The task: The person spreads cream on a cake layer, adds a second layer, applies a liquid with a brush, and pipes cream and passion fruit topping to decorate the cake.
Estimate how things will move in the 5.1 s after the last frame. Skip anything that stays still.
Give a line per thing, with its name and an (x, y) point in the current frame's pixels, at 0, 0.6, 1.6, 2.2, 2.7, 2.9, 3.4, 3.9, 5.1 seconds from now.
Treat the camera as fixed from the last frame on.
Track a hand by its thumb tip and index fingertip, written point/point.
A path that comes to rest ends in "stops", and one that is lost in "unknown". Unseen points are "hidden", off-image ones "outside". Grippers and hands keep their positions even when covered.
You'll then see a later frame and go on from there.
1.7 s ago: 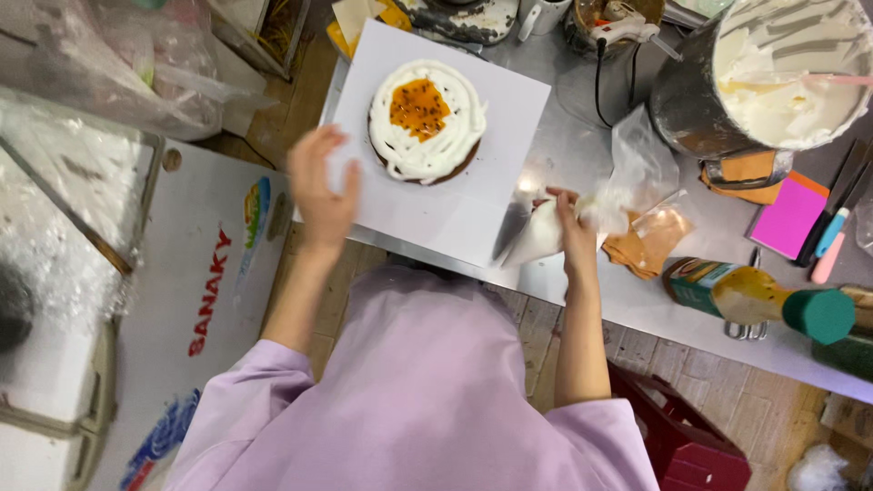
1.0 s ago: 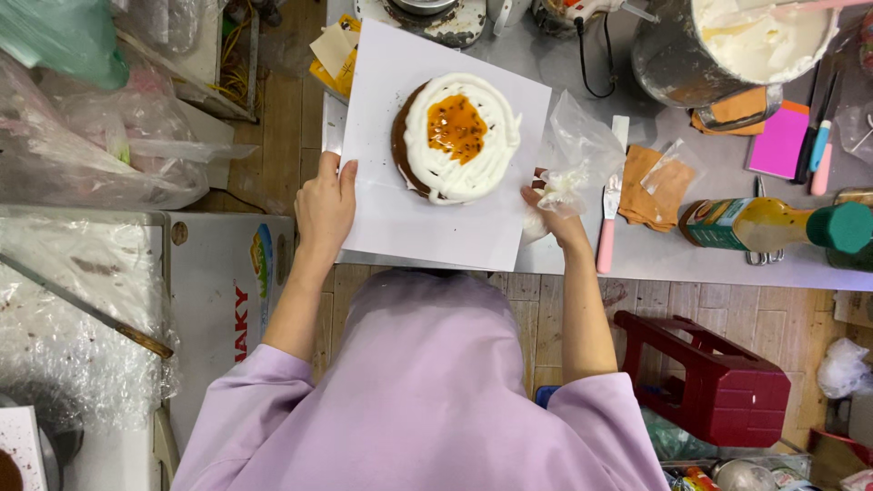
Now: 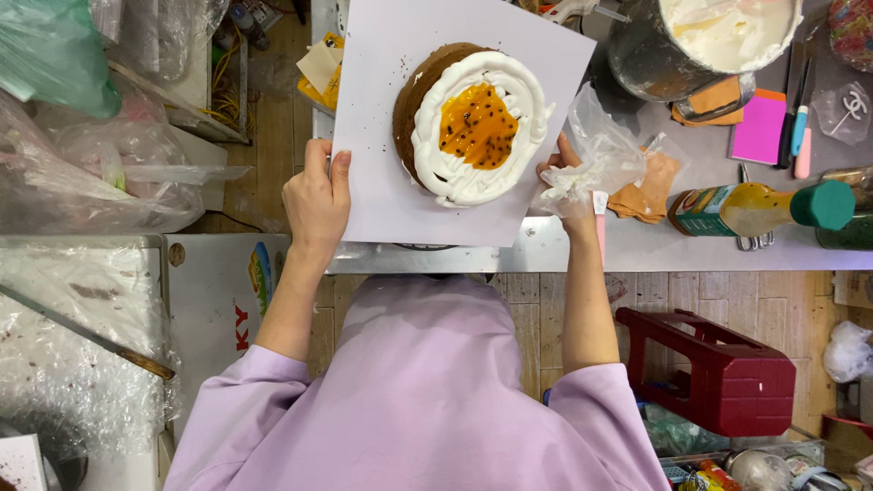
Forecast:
layered cake on white square board: (458, 124) (463, 119) (456, 124) (452, 128) (453, 136) (446, 155) (442, 163) stops
piping bag of white cream: (567, 184) (585, 179) (659, 200) (663, 202) (620, 158) (601, 165) (609, 170) stops
left hand: (344, 150)/(336, 152) (338, 150)/(335, 157) (341, 163)/(347, 164) (340, 166)/(347, 168) (348, 167)/(352, 180) (351, 175)/(354, 189) (330, 180)/(348, 185) stops
right hand: (540, 171)/(556, 131) (553, 159)/(575, 121) (594, 154)/(625, 100) (588, 157)/(623, 98) (563, 163)/(573, 131) (550, 177)/(551, 157) (545, 185)/(541, 169) stops

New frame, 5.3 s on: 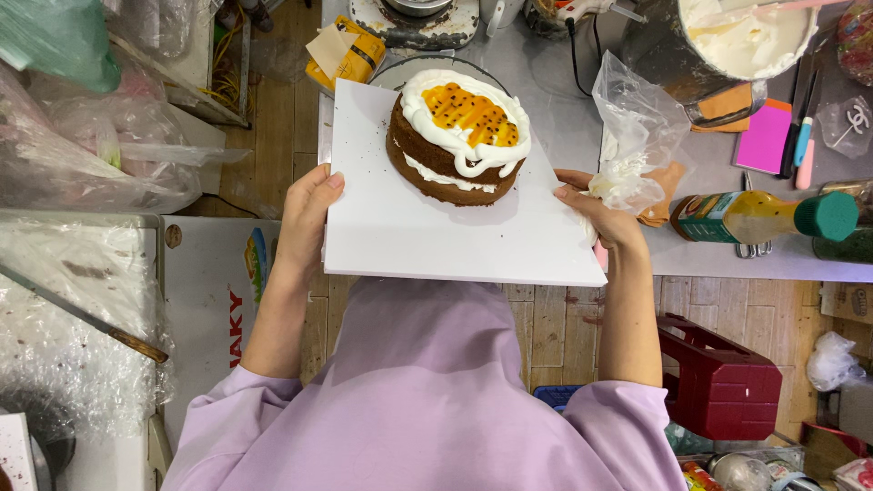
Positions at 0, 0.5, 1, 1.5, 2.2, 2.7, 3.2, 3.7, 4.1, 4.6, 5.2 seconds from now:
layered cake on white square board: (456, 165) (456, 166) (455, 164) (461, 181) (456, 180) (446, 156) (446, 147) (452, 141) (451, 142) (454, 139) (461, 141)
piping bag of white cream: (624, 180) (624, 181) (624, 179) (641, 170) (613, 185) (580, 181) (713, 190) (624, 183) (521, 93) (524, 86) (509, 144)
left hand: (337, 178)/(356, 182) (338, 180)/(357, 182) (344, 187)/(359, 190) (355, 209)/(363, 225) (350, 200)/(358, 212) (352, 184)/(352, 197) (369, 193)/(353, 191) (374, 189)/(358, 178) (379, 195)/(362, 184) stops

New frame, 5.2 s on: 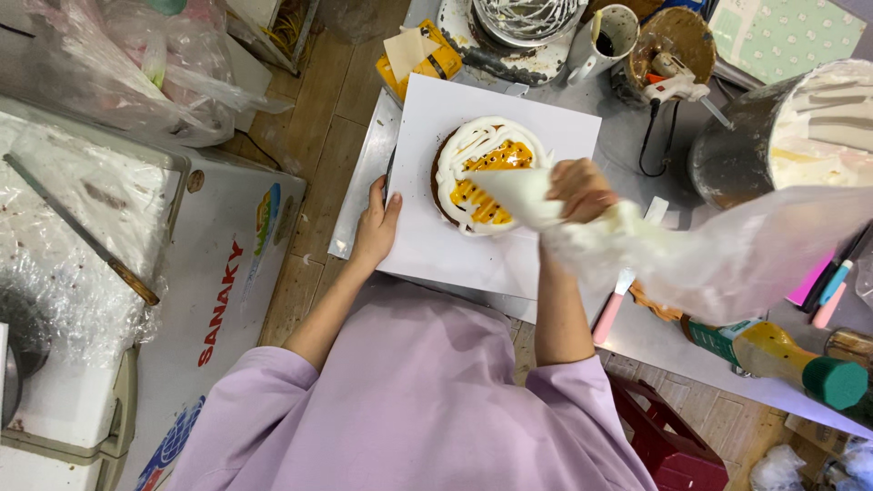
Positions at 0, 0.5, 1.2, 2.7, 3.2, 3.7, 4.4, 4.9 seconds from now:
layered cake on white square board: (490, 181) (487, 184) (483, 187) (405, 238) stops
piping bag of white cream: (535, 202) (583, 187) (550, 229) (504, 308) (351, 361) (326, 348) (333, 342) (356, 327)
left hand: (396, 194)/(384, 174) (396, 193)/(384, 175) (394, 191)/(383, 174) (257, 310)/(234, 301) outside (1, 430)/outside outside outside
right hand: (630, 199)/(589, 201) (666, 200)/(629, 198) (630, 227)/(611, 220) (526, 305)/(513, 318) (304, 367)/(328, 375) (279, 352)/(295, 364) (292, 339)/(305, 349) (317, 322)/(328, 332)

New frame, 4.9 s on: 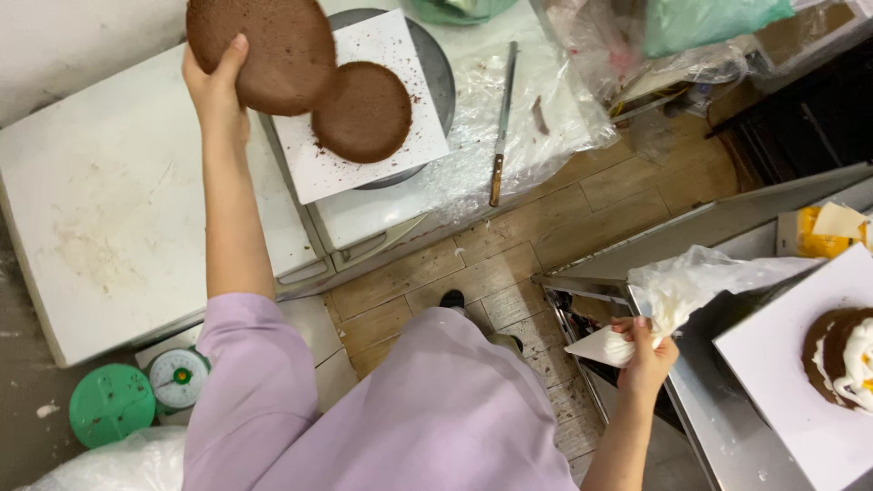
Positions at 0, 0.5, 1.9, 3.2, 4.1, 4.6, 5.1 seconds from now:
piping bag of white cream: (614, 344) outside outside stops
round chocolate sponge layer: (263, 48) (587, 196) (779, 354) (785, 359) outside outside (864, 404)
left hand: (244, 41)/(215, 14) (566, 177)/(569, 163) (774, 309)/(783, 320) (771, 316)/(794, 333) (872, 354)/outside (836, 343)/outside (854, 339)/outside
right hand: (639, 320)/(632, 332) outside outside outside outside outside outside

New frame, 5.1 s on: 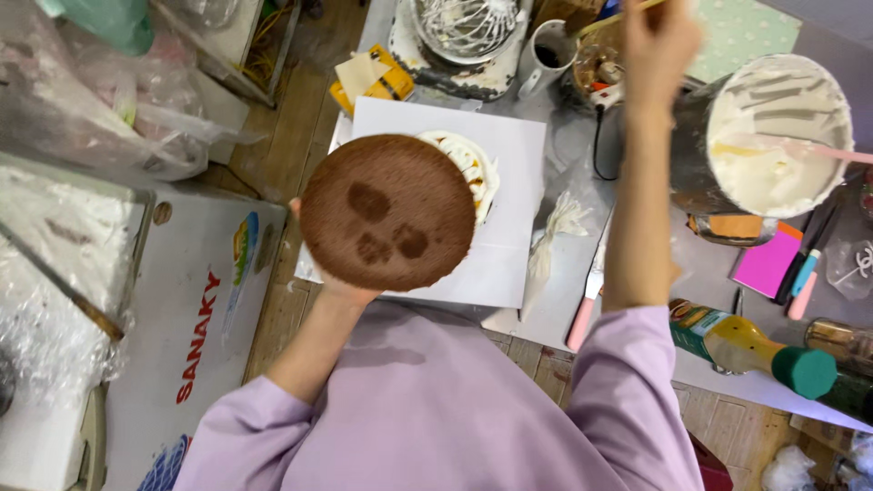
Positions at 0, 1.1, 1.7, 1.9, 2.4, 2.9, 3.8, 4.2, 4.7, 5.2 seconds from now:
round chocolate sponge layer: (387, 213) (400, 209) (411, 211) (411, 212) (385, 210) (418, 223) (343, 214) (323, 205) (443, 171) (441, 180)
yellow-green pastry brush: (607, 20) (614, 153) (477, 331) (510, 268) (489, 297) (528, 243) (626, 93) (562, 56) stops
left hand: (291, 204)/(369, 166) (300, 198)/(383, 160) (317, 206)/(387, 173) (322, 208)/(394, 178) (295, 215)/(363, 173) (314, 213)/(396, 182) (308, 201)/(360, 166) (324, 173)/(363, 146) (388, 170)/(383, 123) (400, 181)/(393, 152)
right hand: (630, 9)/(642, 10) (638, 127)/(667, 119) (504, 395)/(509, 341) (512, 330)/(513, 278) (489, 341)/(493, 303) (554, 307)/(560, 268) (645, 98)/(650, 106) (542, 108)/(607, 60) (460, 231)/(507, 173) (477, 209)/(515, 171)

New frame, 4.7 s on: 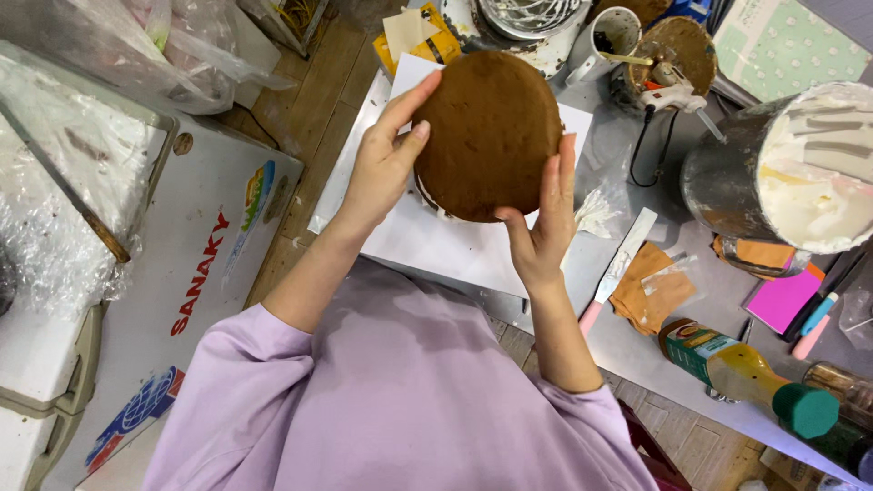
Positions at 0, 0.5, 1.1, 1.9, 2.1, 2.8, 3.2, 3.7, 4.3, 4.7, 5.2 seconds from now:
layered cake on white square board: (457, 225) (457, 225) (457, 225) (457, 225) (457, 225) (480, 193) (466, 170) (463, 220) (496, 208) (490, 204) (494, 184)
piping bag of white cream: (587, 218) (587, 218) (587, 218) (573, 255) (580, 300) outside outside outside (600, 236) (643, 204) (627, 351)
round chocolate sponge layer: (486, 136) (478, 150) (479, 156) (485, 170) (496, 194) (473, 155) (456, 136) (455, 185) (500, 178) (502, 176) (505, 160)
round metal cake turntable: hidden hidden hidden hidden hidden hidden hidden hidden (397, 242) (391, 194) hidden
left hand: (430, 126)/(434, 77) (438, 143)/(435, 113) (512, 198)/(542, 135) (508, 205)/(536, 146) (522, 225)/(549, 166) (444, 276)/(411, 259) (451, 239)/(436, 222) (448, 291)/(446, 272) (381, 225)/(398, 215) (412, 204)/(401, 159) (521, 203)/(564, 157)
right hand: (490, 203)/(554, 148) (509, 186)/(557, 154) (558, 228)/(604, 206) (527, 262)/(565, 248) (544, 295)/(571, 271) (723, 464)/(702, 453) (808, 490)/(770, 485) (732, 436)/(734, 396) (697, 217)/(643, 212) (759, 240)/(699, 218) (690, 397)/(652, 373)

